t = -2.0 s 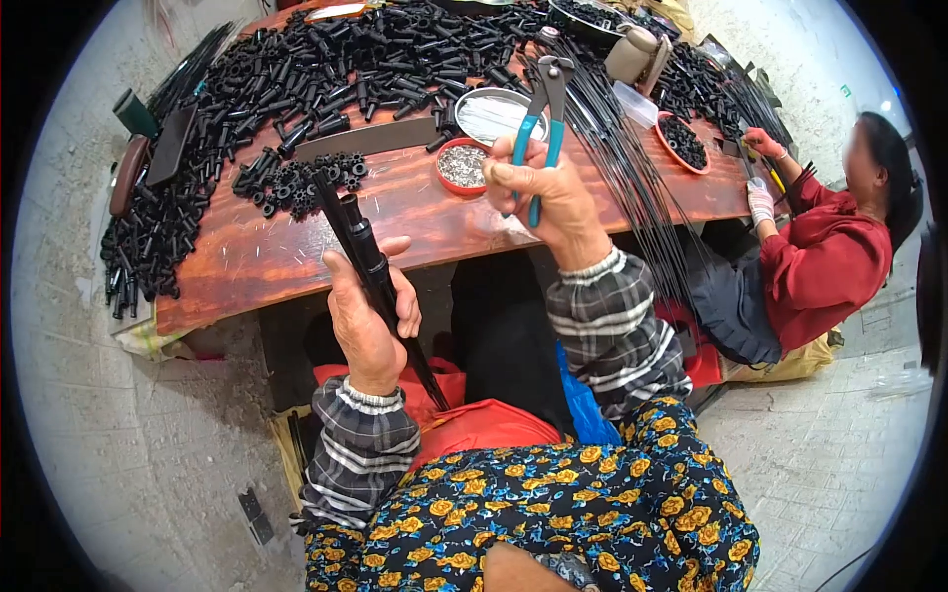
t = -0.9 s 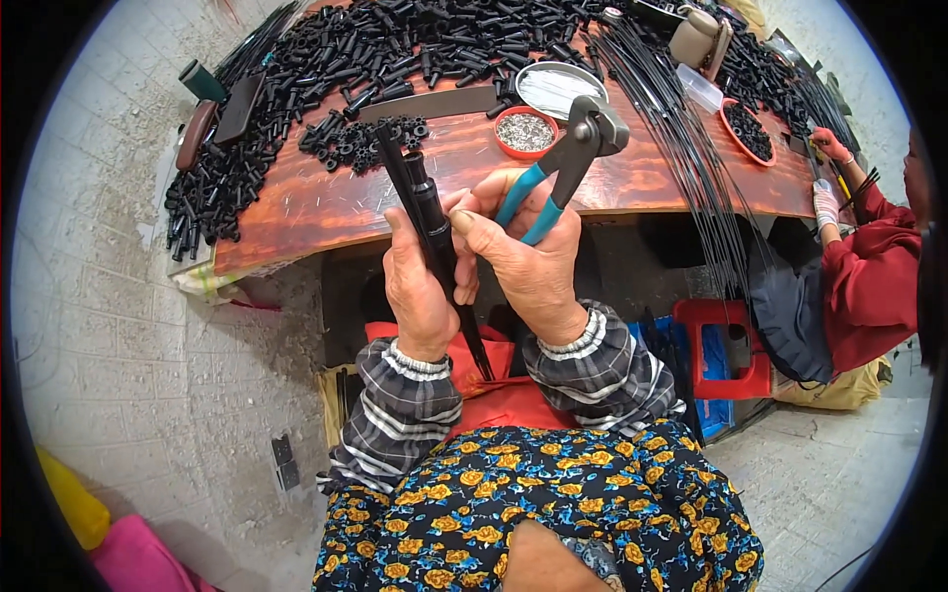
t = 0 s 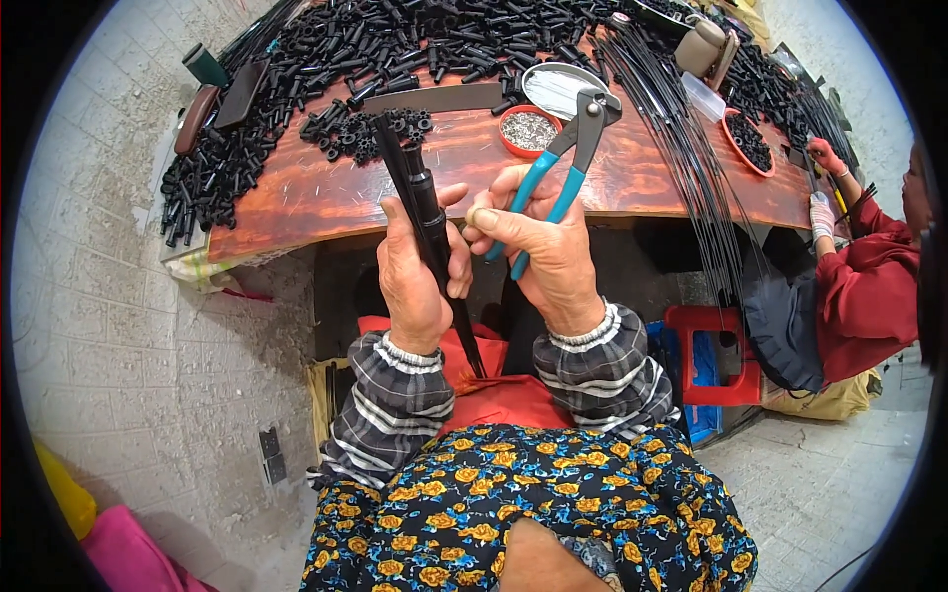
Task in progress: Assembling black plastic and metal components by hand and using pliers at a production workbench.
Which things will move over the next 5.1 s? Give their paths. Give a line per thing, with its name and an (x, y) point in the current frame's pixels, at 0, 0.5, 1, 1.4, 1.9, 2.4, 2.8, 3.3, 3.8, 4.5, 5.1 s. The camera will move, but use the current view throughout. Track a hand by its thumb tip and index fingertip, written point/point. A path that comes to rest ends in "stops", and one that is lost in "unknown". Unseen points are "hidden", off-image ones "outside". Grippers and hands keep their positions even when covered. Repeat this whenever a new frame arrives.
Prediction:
teal-handled pliers: (564, 166) (538, 147) (517, 150) (504, 143) (503, 141) (497, 137) (500, 141) (497, 139) (494, 139) stops
left hand: (377, 202)/(463, 195) (377, 202)/(462, 194) (373, 207)/(459, 191) (372, 209)/(457, 195) (372, 209)/(461, 209) (372, 209)/(462, 228) (371, 210)/(452, 192) (370, 209)/(459, 209) (373, 210)/(462, 214) (368, 211)/(452, 193) (367, 210)/(449, 194)
right hand: (488, 211)/(496, 188) (467, 214)/(470, 175) (463, 218)/(456, 165) (457, 217)/(446, 164) (458, 215)/(444, 163) (457, 213)/(440, 159) (459, 217)/(444, 162) (458, 215)/(440, 161) stops

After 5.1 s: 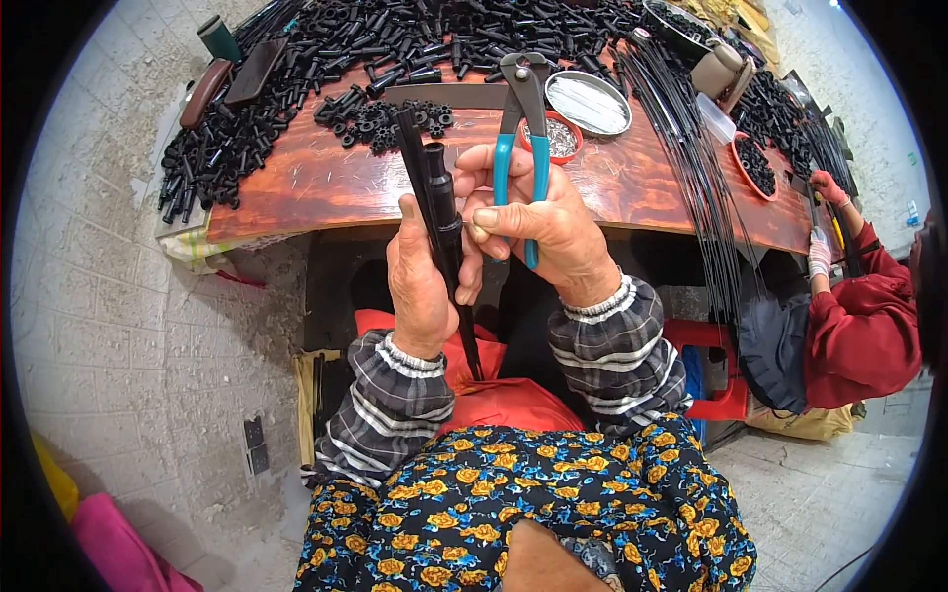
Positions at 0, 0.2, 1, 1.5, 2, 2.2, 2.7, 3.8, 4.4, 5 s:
teal-handled pliers: (523, 141) (521, 139) (527, 140) (554, 150) (560, 182) (547, 147) (549, 148) (543, 140) (560, 147) (570, 159)
right hand: (482, 212)/(463, 161) (481, 215)/(462, 162) (486, 206)/(467, 152) (474, 209)/(480, 169) (475, 223)/(475, 190) (472, 216)/(477, 169) (482, 212)/(479, 165) (477, 203)/(477, 156) (477, 195)/(492, 153) (474, 203)/(499, 157)

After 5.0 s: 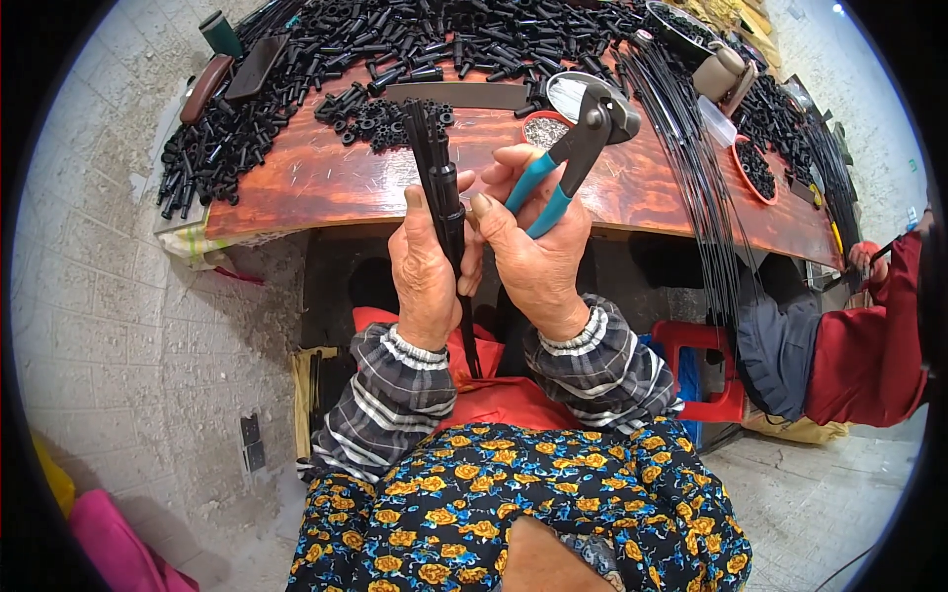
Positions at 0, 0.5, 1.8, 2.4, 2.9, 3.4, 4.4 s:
black rod bundle with plastic sleeve: (450, 229) (449, 228) (432, 220) (426, 226) (427, 226) (420, 228) (417, 233)
teal-handled pliers: (570, 160) (562, 168) (563, 91) (514, 216) (497, 215) (488, 225) (493, 232)
left hand: (403, 190)/(475, 181) (405, 187)/(473, 182) (382, 190)/(459, 180) (377, 188)/(458, 178) (373, 189)/(461, 186) (372, 191)/(454, 186) (368, 203)/(454, 203)
right hand: (473, 203)/(500, 157) (474, 203)/(494, 164) (562, 122)/(567, 111) (556, 241)/(527, 195) (555, 224)/(516, 172) (534, 239)/(532, 218) (549, 250)/(548, 224)

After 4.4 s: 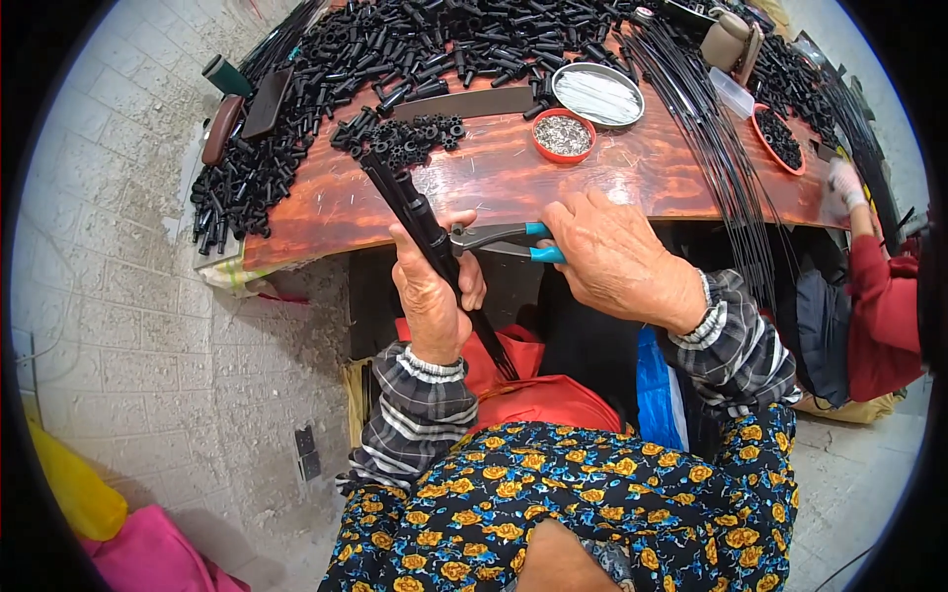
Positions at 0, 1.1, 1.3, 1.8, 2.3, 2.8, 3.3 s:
black rod bundle with plastic sleeve: (436, 252) (414, 256) (434, 243) (443, 230) (447, 224) (458, 232) (464, 239)
teal-handled pliers: (511, 241) (570, 111) (530, 107) (524, 108) (583, 80) (636, 112) (547, 147)
left hand: (384, 231)/(469, 218) (362, 235)/(436, 212) (379, 221)/(457, 208) (392, 204)/(470, 203) (401, 204)/(475, 201) (413, 205)/(483, 204) (416, 205)/(484, 203)
right hand: (568, 252)/(563, 227) (577, 147)/(588, 153) (562, 134)/(562, 126) (547, 127)/(544, 119) (570, 115)/(566, 101) (597, 157)/(590, 128) (502, 209)/(497, 172)

